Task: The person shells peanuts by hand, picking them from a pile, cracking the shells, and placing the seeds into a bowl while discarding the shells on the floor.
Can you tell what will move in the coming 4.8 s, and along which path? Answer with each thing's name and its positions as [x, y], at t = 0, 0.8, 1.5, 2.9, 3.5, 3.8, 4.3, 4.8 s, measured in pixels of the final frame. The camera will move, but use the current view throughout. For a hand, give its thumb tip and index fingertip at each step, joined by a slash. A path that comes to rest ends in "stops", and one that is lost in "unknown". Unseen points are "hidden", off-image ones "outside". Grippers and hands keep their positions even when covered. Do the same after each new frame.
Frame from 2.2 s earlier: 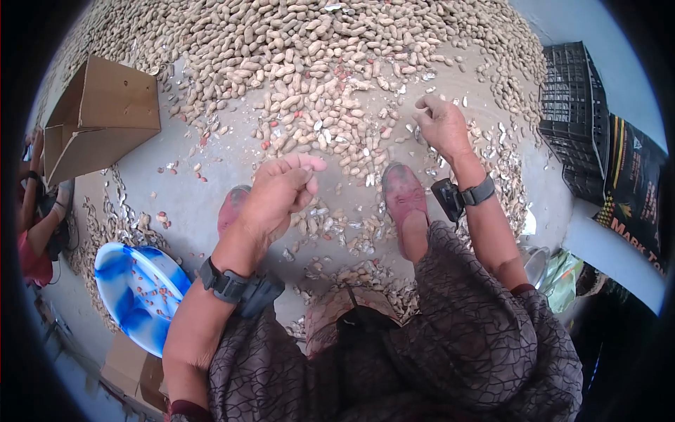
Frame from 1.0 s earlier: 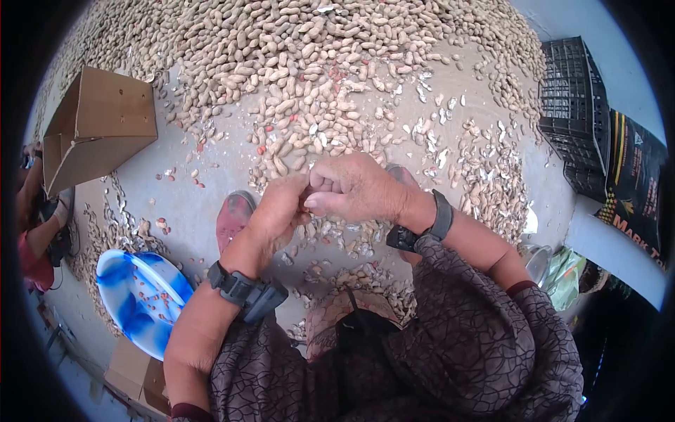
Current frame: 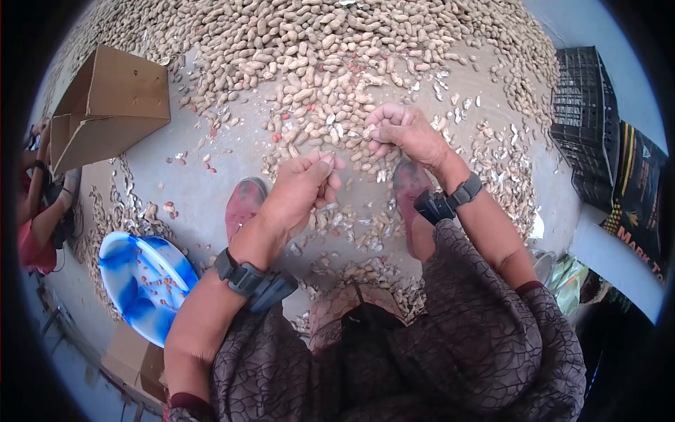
tan peanut pod: [370, 131] [347, 157] [347, 158] [346, 175] [343, 170] [345, 171] [351, 175] [353, 185]
left hand: [330, 160]/[341, 167] [344, 158]/[348, 164] [343, 162]/[351, 165] [340, 174]/[349, 172] [338, 173]/[348, 168] [338, 171]/[348, 164] [346, 174]/[345, 179] [347, 185]/[348, 188]
right hand: [374, 126]/[370, 124] [353, 158]/[343, 155] [358, 157]/[345, 153] [351, 164]/[341, 161] [347, 165]/[340, 161] [349, 159]/[342, 159] [349, 169]/[342, 166] [352, 172]/[344, 172]

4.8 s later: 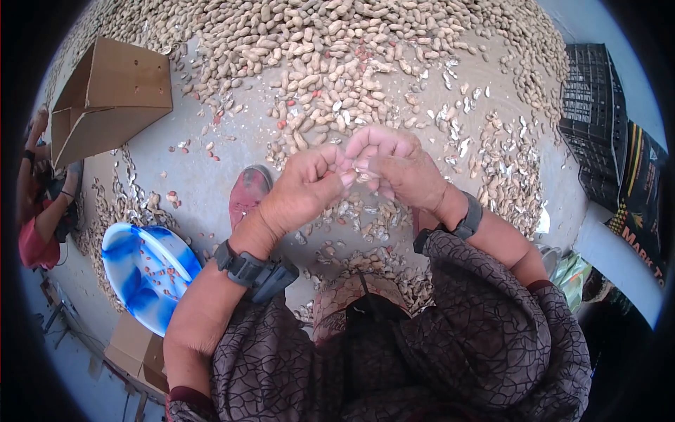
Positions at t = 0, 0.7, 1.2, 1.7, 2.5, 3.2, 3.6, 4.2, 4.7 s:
tan peanut pod: [361, 174] [343, 174] hidden hidden hidden hidden hidden hidden hidden
left hand: [354, 174]/[356, 177] [338, 173]/[349, 166] [327, 175]/[343, 169] [335, 162]/[347, 167] [347, 160]/[361, 158] [357, 160]/[361, 164] [358, 164]/[354, 171] [359, 169]/[354, 169] [351, 159]/[347, 161]
right hand: [360, 160]/[351, 160] [349, 170]/[342, 164] [405, 149]/[406, 147] [420, 129]/[421, 123] [365, 160]/[351, 151] [373, 147]/[364, 152] [373, 152]/[363, 156] [369, 153]/[362, 159] [365, 149]/[359, 153]

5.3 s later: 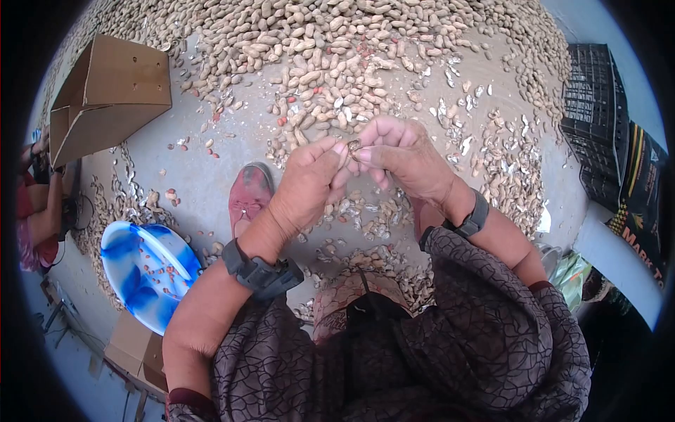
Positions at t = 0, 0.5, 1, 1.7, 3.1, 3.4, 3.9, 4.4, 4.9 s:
tan peanut pod: [353, 148] [354, 148] [349, 141] [356, 145] [335, 144] [338, 144] hidden hidden hidden
handful of red peanut seeds: hidden hidden hidden hidden [318, 184] [318, 176] [196, 230] [142, 258] hidden
left hand: [344, 146]/[354, 160] [345, 152]/[351, 162] [343, 147]/[351, 142] [347, 157]/[352, 150] [320, 144]/[336, 168] [317, 142]/[334, 156] [287, 142]/[298, 150] [127, 244]/[131, 253] [323, 130]/[331, 106]
right hand: [362, 151]/[361, 152] [370, 146]/[364, 146] [358, 149]/[358, 155] [363, 152]/[363, 164] [364, 158]/[340, 144] [357, 155]/[347, 137] [408, 126]/[407, 118] [413, 122]/[415, 117] [371, 114]/[367, 120]

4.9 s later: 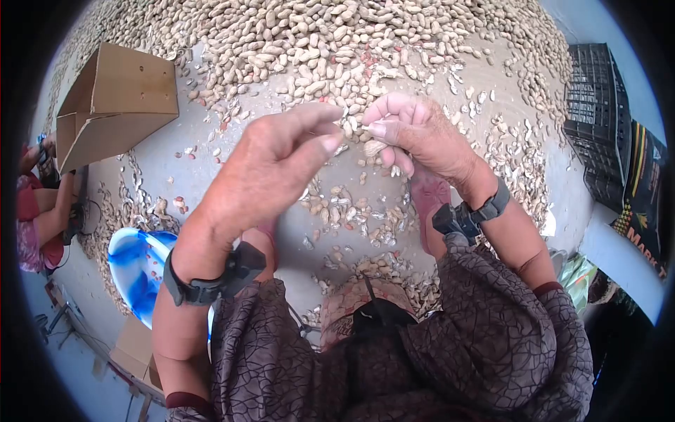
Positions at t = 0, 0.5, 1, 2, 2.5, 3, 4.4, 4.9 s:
tan peanut pod: [365, 135] [354, 157] [372, 159] [373, 155] [381, 153] [357, 151] [341, 161] [328, 161]
left hand: [330, 142]/[337, 118] [358, 166]/[365, 157] [372, 180]/[381, 152] [371, 167]/[381, 145] [371, 180]/[384, 143] [359, 155]/[369, 152] [329, 139]/[340, 153] [311, 133]/[354, 142]
right hand: [376, 126]/[372, 131] [362, 152]/[358, 136] [362, 172]/[340, 158] [362, 168]/[339, 156] [368, 172]/[344, 158] [360, 173]/[348, 155] [353, 169]/[356, 165] [433, 109]/[436, 118]

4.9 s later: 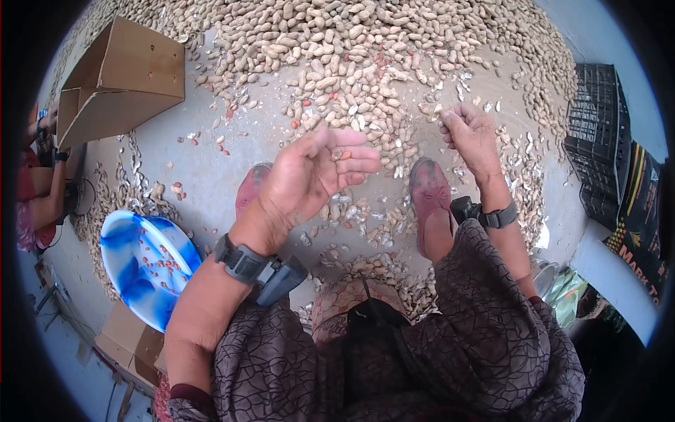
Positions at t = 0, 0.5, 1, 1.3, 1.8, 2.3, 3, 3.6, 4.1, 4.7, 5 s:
tan peanut pod: hidden hidden hidden hidden hidden [368, 161] [364, 153] [360, 151] [370, 143] [381, 150] [383, 147]
left hand: [325, 125]/[366, 138] [344, 186]/[361, 177] [341, 209]/[354, 200] [350, 179]/[362, 178] [337, 171]/[351, 160] [335, 163]/[350, 160] [340, 158]/[350, 144] [353, 152]/[360, 142] [367, 152]/[381, 136] [375, 165]/[386, 143] [385, 176]/[398, 160]
right hand: [444, 114]/[445, 123] [437, 131]/[442, 130] [399, 176]/[394, 169] [396, 172]/[397, 167] [388, 176]/[396, 171] [382, 180]/[380, 170] [373, 153]/[365, 143] [365, 160]/[369, 127] [371, 159]/[355, 130] [375, 158]/[352, 136] [381, 155]/[357, 142]

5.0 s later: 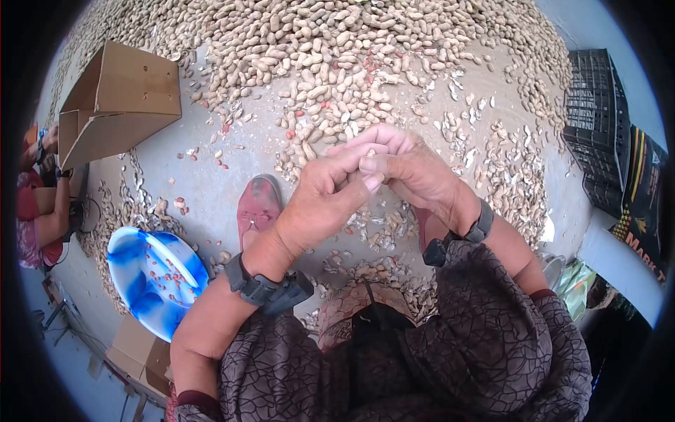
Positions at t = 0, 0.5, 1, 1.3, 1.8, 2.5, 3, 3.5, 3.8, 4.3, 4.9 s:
tan peanut pod: [370, 154] [374, 152] [370, 155] [363, 158] [353, 151] [372, 168] [361, 171] [348, 167] [352, 166] [354, 165] hidden
left hand: [373, 183]/[386, 166] [372, 174]/[393, 153] [372, 180]/[388, 157] [363, 167]/[382, 161] [354, 155]/[362, 138] [365, 169]/[375, 160] [354, 169]/[369, 168] [340, 155]/[354, 150] [342, 159]/[350, 170] [345, 162]/[351, 175] [330, 160]/[339, 170]
right hand: [367, 163]/[345, 151] [374, 166]/[353, 158] [362, 171]/[351, 160] [357, 172]/[348, 161] [370, 148]/[354, 150] [374, 167]/[357, 167] [366, 173]/[353, 173] [355, 167]/[353, 175] [357, 170]/[357, 171] [359, 170]/[358, 168] [376, 154]/[370, 145]

